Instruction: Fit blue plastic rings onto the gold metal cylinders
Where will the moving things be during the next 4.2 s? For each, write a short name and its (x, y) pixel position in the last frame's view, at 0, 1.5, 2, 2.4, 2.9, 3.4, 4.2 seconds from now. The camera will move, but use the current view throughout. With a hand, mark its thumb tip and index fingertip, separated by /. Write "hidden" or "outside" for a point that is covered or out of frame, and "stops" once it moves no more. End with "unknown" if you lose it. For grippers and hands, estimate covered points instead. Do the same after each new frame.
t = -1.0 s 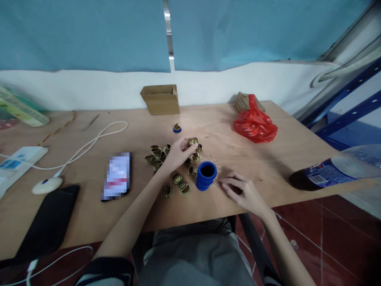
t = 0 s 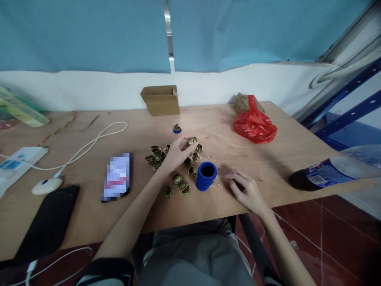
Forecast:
gold metal cylinder: (192, 141) (193, 144) (209, 140) stops
gold metal cylinder: (177, 127) (177, 127) (177, 127) (177, 127) (178, 127) (187, 128) (193, 142)
blue plastic ring: (177, 130) (177, 130) (177, 130) (177, 130) (178, 130) (190, 130) (193, 141)
left hand: (198, 144)/(195, 140) (196, 148)/(195, 142) (180, 140)/(182, 140) (173, 138)/(175, 140) (179, 132)/(181, 125) (186, 134)/(188, 127) (196, 144)/(189, 143)
right hand: (231, 180)/(224, 181) (196, 143)/(196, 148) (211, 136)/(212, 140) (207, 140)/(210, 141) (211, 134)/(214, 141) (209, 136)/(208, 137) (199, 148)/(196, 139)

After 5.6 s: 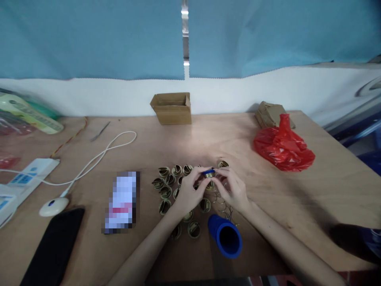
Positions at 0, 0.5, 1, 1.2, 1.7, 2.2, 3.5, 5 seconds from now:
gold metal cylinder: (210, 174) (209, 174) (208, 174) (208, 175) (210, 177) (211, 177) (209, 175) (247, 165)
blue plastic ring: (208, 172) (208, 172) (208, 173) (208, 174) (210, 179) (212, 180) (209, 178) (224, 180)
left hand: (209, 178)/(211, 171) (209, 178)/(210, 173) (208, 178)/(209, 173) (207, 179)/(209, 174) (207, 181)/(211, 175) (203, 183)/(210, 177) (203, 181)/(204, 179) (222, 176)/(223, 176)
right hand: (214, 179)/(214, 172) (213, 177)/(213, 173) (213, 176)/(212, 172) (213, 177)/(212, 174) (215, 181)/(213, 176) (214, 182)/(214, 179) (209, 186)/(215, 179) (254, 168)/(246, 167)

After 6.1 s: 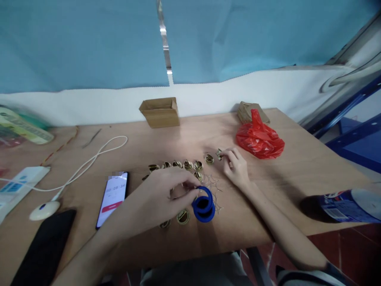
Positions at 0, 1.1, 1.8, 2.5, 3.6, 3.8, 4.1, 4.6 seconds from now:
gold metal cylinder: (220, 154) (204, 161) (188, 165) (195, 171) (193, 172) (193, 171) stops
blue plastic ring: (202, 199) (204, 209) stops
left hand: (198, 189)/(199, 190) (190, 168)/(195, 169) (191, 172)/(191, 158) (195, 177)/(198, 166) (197, 178)/(195, 167) (194, 175)/(193, 165) (193, 173)/(195, 163) (195, 176)/(197, 162)
right hand: (226, 158)/(219, 156) (212, 162)/(204, 163) (195, 171)/(191, 169) (200, 170)/(199, 168) (198, 169)/(198, 169) (198, 168)/(197, 169) (194, 166)/(198, 173) (192, 170)/(202, 178)

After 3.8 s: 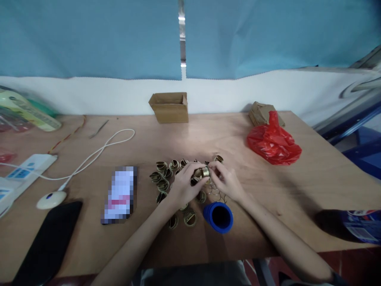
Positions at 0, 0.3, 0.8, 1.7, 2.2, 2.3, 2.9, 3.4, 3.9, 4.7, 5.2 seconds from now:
left hand: (206, 177)/(206, 167) (205, 175)/(208, 165) (207, 178)/(209, 164) (204, 173)/(199, 161) stops
right hand: (210, 170)/(208, 171) (207, 168)/(209, 175) (205, 173)/(214, 181) (214, 161)/(214, 164) (215, 164)/(217, 168) (216, 167)/(218, 170) (219, 169)/(223, 172) (219, 169)/(220, 171) (217, 168)/(221, 174) (218, 169)/(222, 173) (218, 168)/(226, 175)

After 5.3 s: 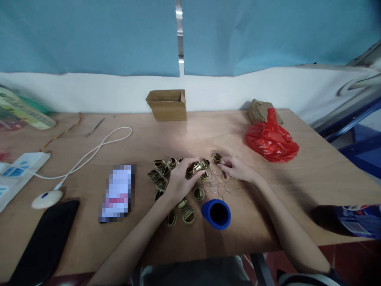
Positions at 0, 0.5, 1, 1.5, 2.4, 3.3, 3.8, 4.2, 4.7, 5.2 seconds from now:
gold metal cylinder: (198, 168) (198, 168) (198, 168) (198, 168) (203, 164) (226, 158) stops
blue plastic ring: (219, 214) (219, 214) (219, 214) (219, 214) (219, 214) (219, 214) (219, 214) (222, 213) (222, 155) (203, 167)
gold metal cylinder: (153, 175) (153, 175) (153, 175) (153, 175) (153, 175) (153, 175) (153, 173) (153, 173) (154, 159) (195, 172)
left hand: (202, 171)/(199, 159) (202, 171)/(199, 159) (202, 171)/(199, 160) (202, 171)/(199, 160) (202, 172)/(200, 159) (199, 170)/(203, 169) (165, 171)/(166, 160) (153, 178)/(159, 169) (156, 162)/(157, 152) (201, 176)/(200, 167)
right hand: (217, 166)/(225, 171) (216, 165)/(222, 169) (216, 171)/(226, 177) (216, 173)/(222, 179) (208, 161)/(211, 169) (235, 148)/(237, 152) (222, 227)/(213, 198) (221, 230)/(213, 202) (223, 159)/(219, 151) (205, 177)/(201, 160)

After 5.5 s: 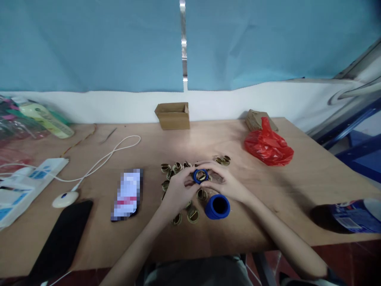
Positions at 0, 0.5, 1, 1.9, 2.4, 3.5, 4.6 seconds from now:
gold metal cylinder: (201, 176) (201, 176) (201, 175) (203, 179) (198, 176) (194, 172) (193, 172)
left hand: (202, 182)/(202, 171) (199, 179)/(200, 166) (199, 180)/(200, 168) (200, 179)/(205, 174) (198, 174)/(202, 174) stops
right hand: (201, 185)/(197, 170) (204, 183)/(199, 168) (205, 175)/(203, 176) (207, 175)/(205, 178) (203, 178)/(201, 177) (227, 196)/(227, 190) (223, 189)/(226, 190)

